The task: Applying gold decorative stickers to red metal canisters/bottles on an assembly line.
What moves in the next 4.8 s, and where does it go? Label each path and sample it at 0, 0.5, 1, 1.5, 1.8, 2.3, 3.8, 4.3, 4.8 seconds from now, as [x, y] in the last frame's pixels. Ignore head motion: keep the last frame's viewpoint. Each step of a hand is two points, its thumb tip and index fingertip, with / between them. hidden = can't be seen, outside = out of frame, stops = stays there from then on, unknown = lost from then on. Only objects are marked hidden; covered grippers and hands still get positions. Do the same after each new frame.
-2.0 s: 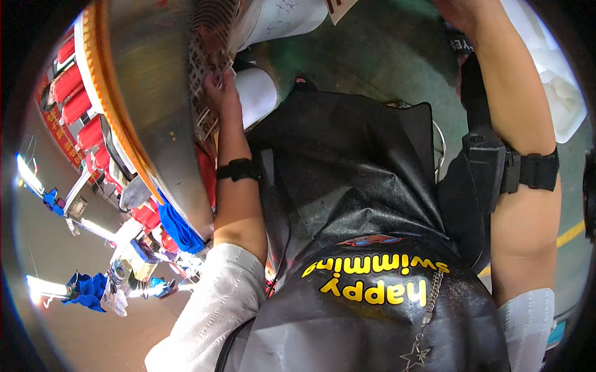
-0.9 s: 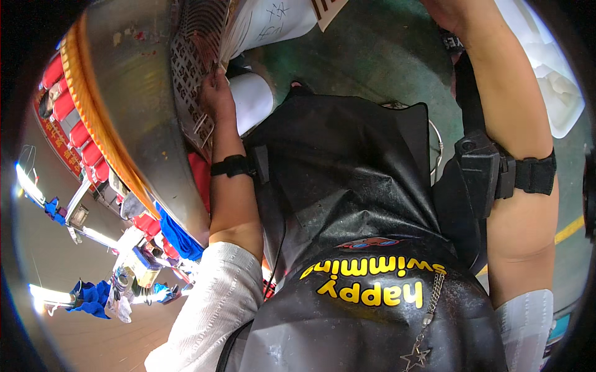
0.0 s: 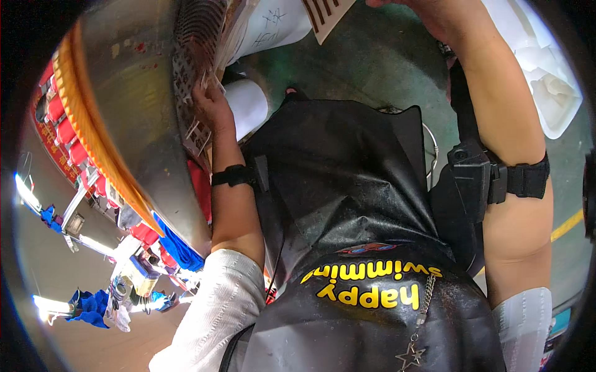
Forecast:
gold curved-stripe decal sheets: [327, 15] [345, 15] [389, 46] [406, 95] [394, 111] [361, 152] [378, 174] [387, 187] [390, 135]
wide decal sheets with large gold characters and red logos: [192, 102] [218, 97] [255, 103] [299, 114] [291, 117] [312, 164] [325, 173] [325, 193] [331, 177]
left hand: [207, 83]/[204, 79] [213, 122]/[208, 118] [225, 211]/[227, 200] [237, 170]/[232, 157] [263, 167]/[270, 158] [296, 186]/[308, 171] [321, 234]/[323, 229] [327, 259]/[330, 252] [297, 143]/[286, 126]
right hand: outside outside [411, 63]/[408, 52] [433, 133]/[427, 120] [420, 154]/[411, 139] [395, 172]/[386, 160] [390, 212]/[383, 207] [393, 224]/[389, 216] [408, 182]/[408, 169]

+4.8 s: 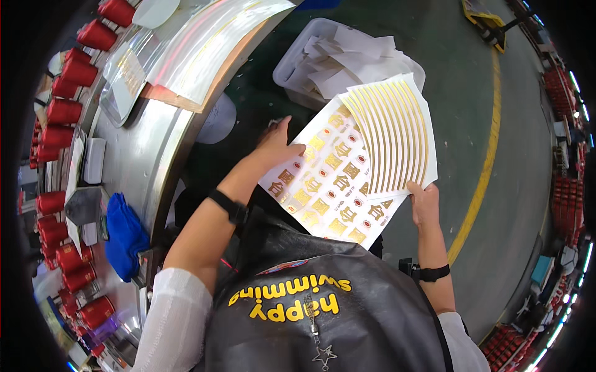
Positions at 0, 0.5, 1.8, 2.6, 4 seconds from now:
gold curved-stripe decal sheets: [393, 137] [405, 121] [392, 198] [387, 163] hidden
wide decal sheets with large gold characters and red logos: [333, 177] [331, 149] [356, 196] [334, 150] hidden
left hand: [301, 142]/[290, 125] [302, 138]/[307, 129] [343, 201]/[349, 192] [287, 125]/[318, 123] [277, 194]/[280, 198]
right hand: [410, 184]/[410, 170] [417, 169]/[418, 159] [417, 258]/[408, 265] [422, 195]/[418, 181] [346, 134]/[345, 134]

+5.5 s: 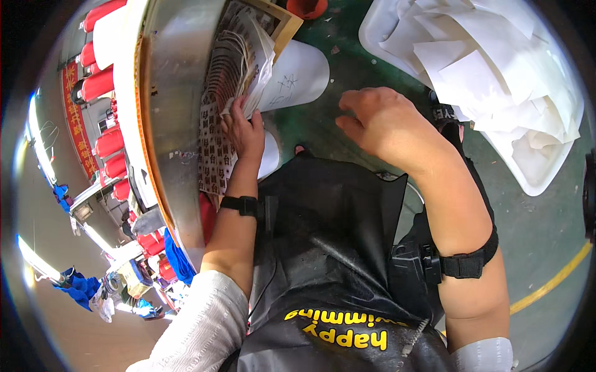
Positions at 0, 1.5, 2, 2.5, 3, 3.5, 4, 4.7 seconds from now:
narrow decal sheets with square gold seals: hidden hidden hidden hidden [263, 240] [268, 261] [252, 270] [247, 271]
left hand: [259, 112]/[244, 96] [226, 219]/[223, 217] [232, 215]/[231, 207] [242, 235]/[240, 225] [259, 259]/[249, 249] [282, 297]/[276, 271] [289, 303]/[266, 268] [277, 307]/[254, 281]
right hand: [346, 122]/[352, 110] [383, 113]/[387, 105] [370, 181]/[372, 170] [267, 207]/[253, 199] [251, 224]/[247, 211] [276, 264]/[279, 246] [263, 314]/[265, 262] [268, 310]/[264, 260]

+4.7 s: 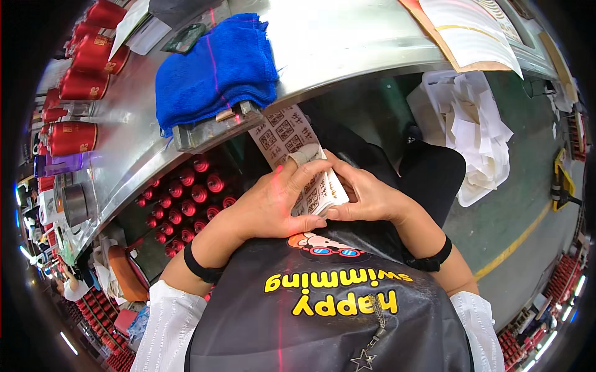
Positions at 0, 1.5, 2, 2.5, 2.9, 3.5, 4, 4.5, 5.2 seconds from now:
narrow decal sheets with square gold seals: [298, 153] [296, 154] [295, 154] [296, 154] [299, 156] [299, 151] [300, 154] [292, 165] [287, 170]
stack of narrow decal sheets with square gold seals: hidden hidden hidden hidden [308, 181] [306, 171] [311, 181] [269, 165] [222, 148]
left hand: [320, 223]/[329, 164] [311, 217]/[319, 163] [310, 216]/[318, 163] [308, 213]/[316, 161] [304, 206]/[314, 156] [303, 193]/[310, 154] [313, 202]/[312, 158] [243, 151]/[249, 141] [235, 157]/[256, 148]
right hand: [331, 217]/[319, 152] [324, 217]/[320, 152] [325, 214]/[320, 152] [326, 212]/[323, 151] [335, 203]/[329, 155] [336, 196]/[335, 171] [338, 161]/[321, 178] [332, 188]/[318, 187] [319, 202]/[303, 201]

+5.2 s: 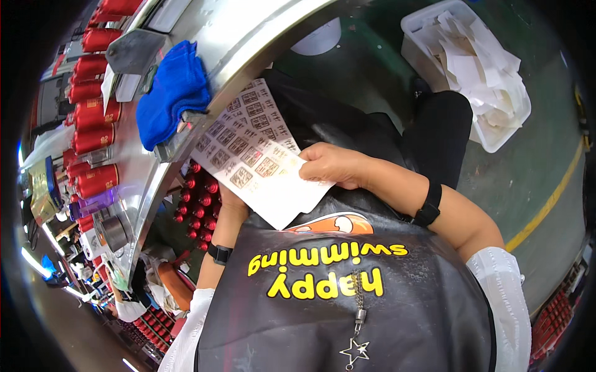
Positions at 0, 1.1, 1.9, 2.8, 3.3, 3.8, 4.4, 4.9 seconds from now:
narrow decal sheets with square gold seals: [265, 153] [412, 75] [413, 73] [440, 78] [480, 77] [443, 63] [381, 77] [327, 103]
left hand: [229, 156]/[247, 142] [206, 152]/[215, 144] [242, 80]/[253, 72] [252, 75]/[260, 64] [250, 101]/[255, 90] [255, 125]/[254, 113] [360, 119]/[368, 103] [304, 140]/[322, 121]
right hand: [303, 175]/[291, 178] [444, 107]/[429, 94] [438, 114]/[433, 105] [452, 114]/[449, 105] [485, 106]/[485, 98] [455, 85]/[453, 81] [419, 123]/[409, 107] [454, 102]/[433, 97]

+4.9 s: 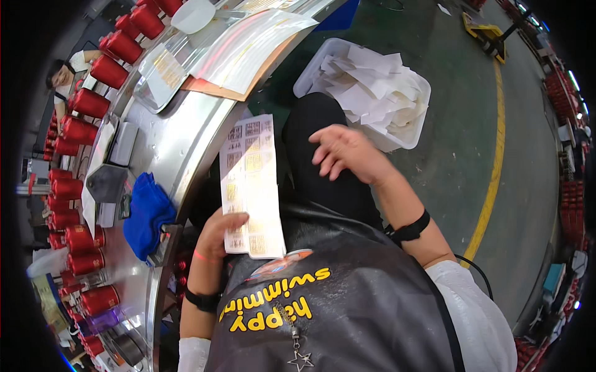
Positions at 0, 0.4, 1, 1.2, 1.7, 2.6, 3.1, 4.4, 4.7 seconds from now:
narrow decal sheets with square gold seals: [251, 186] [238, 200] [240, 202] [239, 200] [239, 208] [228, 208] [234, 204] [251, 176] [255, 158]
left hand: [246, 217]/[255, 200] [237, 239]/[245, 220] [241, 236]/[247, 225] [242, 235]/[249, 225] [240, 243]/[247, 237] [230, 240]/[238, 228] [234, 233]/[240, 221] [240, 219]/[255, 198] [249, 211]/[267, 183]
right hand: [326, 137]/[315, 142] [343, 111]/[340, 116] [322, 121]/[322, 118] [320, 123]/[321, 119] [324, 122]/[324, 114] [320, 125]/[316, 116] [322, 129]/[323, 118] [358, 109]/[356, 111] [353, 131]/[345, 115]

